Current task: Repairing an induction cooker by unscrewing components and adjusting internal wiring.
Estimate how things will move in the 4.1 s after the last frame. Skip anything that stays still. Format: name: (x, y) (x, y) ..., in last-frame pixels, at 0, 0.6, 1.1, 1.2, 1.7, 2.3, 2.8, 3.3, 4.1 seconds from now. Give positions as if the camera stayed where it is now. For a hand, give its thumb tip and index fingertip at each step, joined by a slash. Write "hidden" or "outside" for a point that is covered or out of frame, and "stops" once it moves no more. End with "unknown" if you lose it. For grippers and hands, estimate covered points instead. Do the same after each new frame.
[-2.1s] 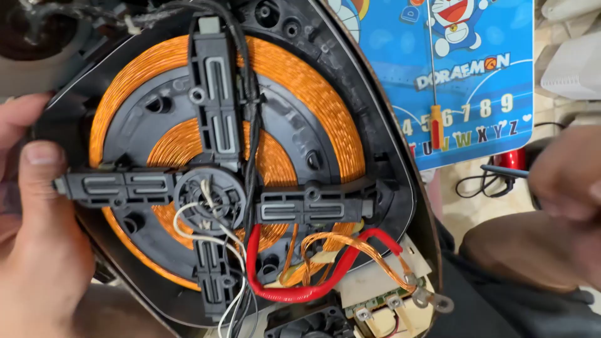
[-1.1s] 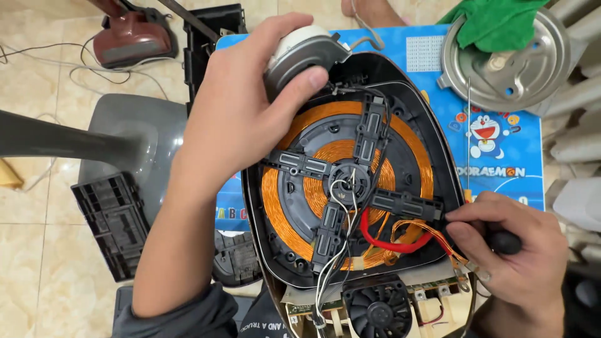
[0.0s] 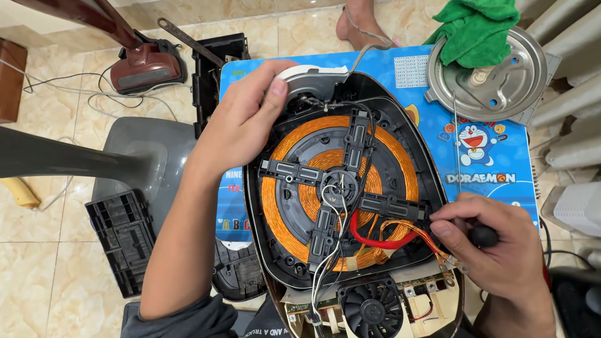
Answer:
round white and metal cord reel: (305, 84) (317, 86) (325, 76) (330, 77) (332, 80) (337, 86) (341, 86) (347, 87) (349, 87)
black-handled screwdriver: (479, 234) (480, 234) (479, 235) (478, 235) (478, 236) (479, 235) (478, 234) (479, 236) (595, 229)
left hand: (284, 81)/(302, 73) (313, 80)/(322, 66) (318, 72)/(335, 62) (319, 75)/(336, 63) (321, 79)/(339, 65) (324, 88)/(342, 71) (333, 100)/(350, 82) (341, 98)/(355, 69) (321, 106)/(334, 79)
right hand: (435, 225)/(436, 224) (434, 223)/(437, 224) (434, 223)/(434, 224) (433, 224)/(433, 225) (434, 224)/(435, 225) (435, 224)/(434, 223) (436, 224)/(434, 223) (435, 223)/(434, 223) (549, 193)/(549, 200)

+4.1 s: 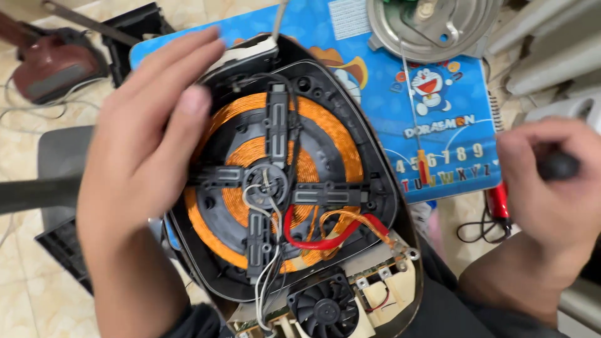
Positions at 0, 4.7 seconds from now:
black-handled screwdriver: (554, 165) (335, 258)
left hand: (200, 95)/(222, 49) (200, 284)/(178, 296)
right hand: (506, 133)/(507, 141) (362, 267)/(342, 262)

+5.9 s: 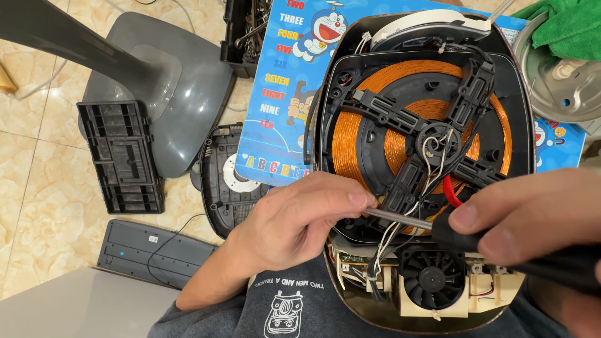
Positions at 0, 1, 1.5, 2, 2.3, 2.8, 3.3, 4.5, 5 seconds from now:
black-handled screwdriver: (470, 239) hidden hidden hidden (397, 273) (393, 285) (388, 298) hidden hidden
left hand: (344, 205)/(360, 196) (335, 215)/(358, 202) (349, 208)/(358, 195) (330, 228)/(350, 206) (325, 241)/(345, 221) (326, 241)/(351, 213) (332, 242)/(343, 229) (364, 233)/(368, 204) (366, 236)/(388, 180)

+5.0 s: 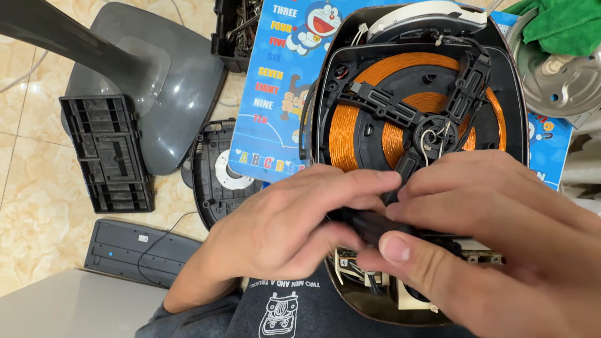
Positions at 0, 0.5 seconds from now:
left hand: (362, 234)/(384, 178) (351, 240)/(375, 183)

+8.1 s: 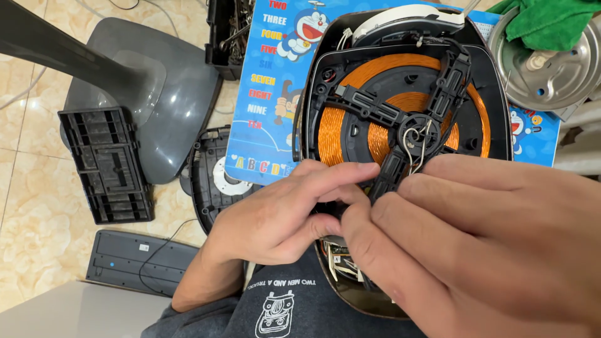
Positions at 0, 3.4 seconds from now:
black-handled screwdriver: (338, 210) (328, 254)
left hand: (336, 223)/(367, 167) (183, 168)/(181, 159)

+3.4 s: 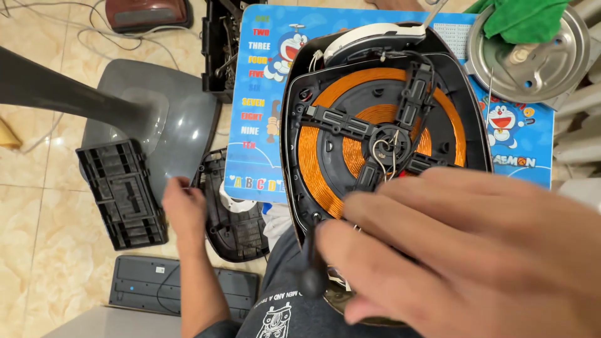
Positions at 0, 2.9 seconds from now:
left hand: (191, 191)/(189, 183) (232, 190)/(236, 190)

